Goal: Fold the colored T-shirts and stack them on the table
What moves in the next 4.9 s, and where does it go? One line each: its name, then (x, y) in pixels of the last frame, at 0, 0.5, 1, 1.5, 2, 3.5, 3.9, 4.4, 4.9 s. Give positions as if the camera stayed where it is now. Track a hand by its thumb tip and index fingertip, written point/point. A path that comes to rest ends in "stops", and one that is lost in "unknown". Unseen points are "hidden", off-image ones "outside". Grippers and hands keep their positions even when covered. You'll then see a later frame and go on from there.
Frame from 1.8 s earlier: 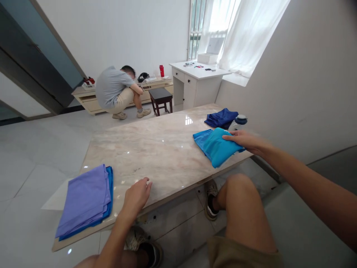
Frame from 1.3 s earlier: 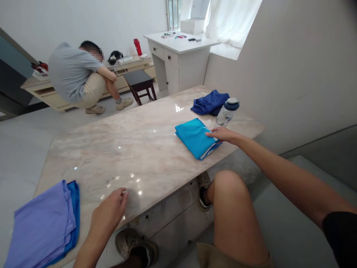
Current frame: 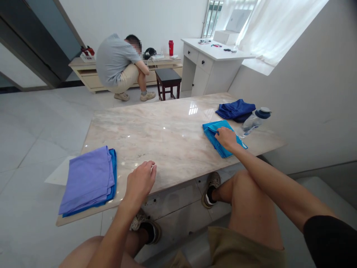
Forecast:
purple printed T-shirt: (88, 179) (88, 179) (88, 179) (88, 179) (88, 179) (166, 150) (168, 146) (161, 149) (165, 152)
left hand: (154, 166)/(154, 166) (156, 165)/(155, 165) (160, 163)/(157, 164) (163, 162)/(160, 163) (142, 165)/(143, 165) (137, 143)/(137, 149) (136, 147)/(133, 153) (94, 147)/(91, 155) (94, 144)/(87, 142)
right hand: (218, 134)/(217, 136) (219, 130)/(220, 130) (223, 127)/(225, 129) (219, 130)/(222, 124) (210, 143)/(207, 134) (180, 147)/(178, 143) (185, 138)/(182, 135) (216, 118)/(207, 117) unknown

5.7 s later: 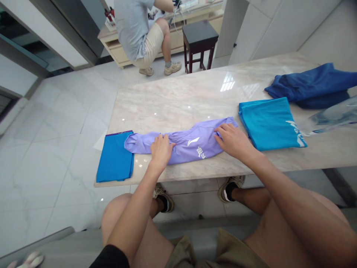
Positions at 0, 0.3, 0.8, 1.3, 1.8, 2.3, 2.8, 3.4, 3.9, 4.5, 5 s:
purple printed T-shirt: (187, 144) (186, 142) (185, 154) hidden hidden hidden hidden outside (189, 176) (187, 154) (191, 143)
left hand: (172, 143)/(169, 141) (188, 143)/(186, 146) (173, 144)/(177, 144) outside/(267, 237) unknown
right hand: (214, 135)/(213, 134) (202, 135)/(204, 145) (199, 152)/(205, 152) unknown

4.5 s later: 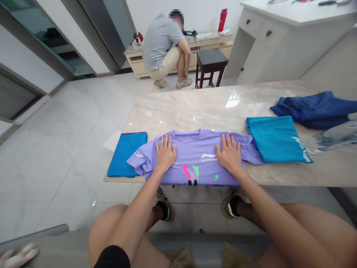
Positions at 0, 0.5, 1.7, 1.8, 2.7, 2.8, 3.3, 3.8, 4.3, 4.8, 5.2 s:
purple printed T-shirt: (196, 158) (199, 150) (197, 157) (198, 157) (197, 151) (197, 151) (196, 151) (197, 150) stops
left hand: (174, 146)/(171, 136) (179, 119)/(176, 112) (168, 178)/(164, 173) (168, 173)/(164, 169) (183, 143)/(180, 134) (186, 146)/(184, 136) (185, 147)/(185, 142) (188, 151)/(184, 141) (187, 151)/(182, 141) (190, 152)/(187, 142) (187, 154)/(185, 143)
right hand: (217, 145)/(222, 135) (216, 116)/(220, 109) (224, 171)/(223, 165) (227, 164)/(225, 159) (236, 126)/(234, 124) (244, 125)/(243, 125) (244, 130)/(245, 130) unknown

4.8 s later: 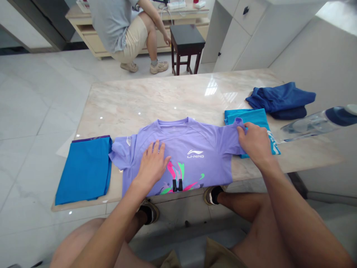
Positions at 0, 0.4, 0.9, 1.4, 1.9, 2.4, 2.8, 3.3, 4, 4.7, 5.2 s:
purple printed T-shirt: (176, 158) (175, 160) (174, 158) (174, 158) (171, 156) (172, 153) (180, 152) (183, 151) (181, 153) (177, 154) (172, 155)
left hand: (167, 156)/(163, 144) (164, 159)/(161, 145) (161, 156)/(158, 143) (162, 140)/(159, 129) (122, 145)/(114, 146) (127, 137)/(126, 135) (166, 143)/(164, 136) (173, 146)/(172, 145) (156, 147)/(155, 144) (145, 151)/(144, 152) (156, 165)/(154, 152)
right hand: (239, 128)/(241, 127) (197, 137)/(196, 142) (196, 155)/(195, 144) (193, 140)/(192, 129) (191, 141)/(190, 132) (199, 142)/(197, 136) (202, 146)/(200, 140) (200, 149)/(197, 144) (188, 142)/(188, 138) (184, 131)/(186, 132) (174, 133)/(177, 135)

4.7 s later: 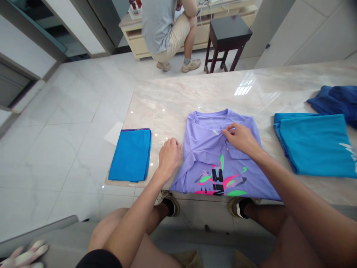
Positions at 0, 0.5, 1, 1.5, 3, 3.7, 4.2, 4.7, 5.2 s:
purple printed T-shirt: (219, 154) (219, 154) (221, 153) (219, 152) (223, 157) (228, 158) (224, 159) (218, 160) (213, 131)
left hand: (181, 146)/(179, 147) (190, 161)/(190, 148) (188, 141)/(190, 131) (165, 141)/(163, 143) (204, 161)/(208, 149) (205, 143)/(205, 144) (186, 141)/(184, 129) (187, 135)/(183, 133) (179, 71)/(174, 75)
right hand: (222, 132)/(224, 133) (213, 133)/(217, 134) (211, 131)/(209, 134) (231, 143)/(236, 146) (238, 149)/(236, 150) (247, 157)/(247, 158) (256, 137)/(250, 130) (244, 133)/(245, 131) (261, 57)/(261, 61)

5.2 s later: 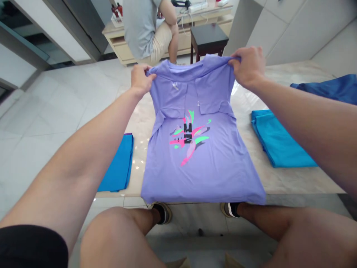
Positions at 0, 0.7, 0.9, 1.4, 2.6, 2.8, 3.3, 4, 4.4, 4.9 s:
purple printed T-shirt: (195, 132) (198, 156) (197, 156) (197, 155) (195, 157) (195, 157) (195, 157) (194, 163) (190, 164) (177, 163)
left hand: (156, 75)/(152, 78) (154, 175)/(160, 175) (161, 181)/(165, 179) (163, 172)/(163, 171) (168, 178)/(167, 160) (163, 195)/(167, 188) (259, 178)/(245, 170) (245, 193)/(240, 192) (213, 189)/(212, 186) (175, 179)/(173, 172)
right hand: (230, 59)/(232, 62) (247, 173)/(241, 172) (235, 183)/(230, 179) (236, 177)/(235, 178) (226, 178)/(221, 159) (249, 176)/(240, 167) (286, 150)/(273, 151) (242, 145)/(243, 159) (237, 136)/(238, 139) (200, 125)/(202, 126)

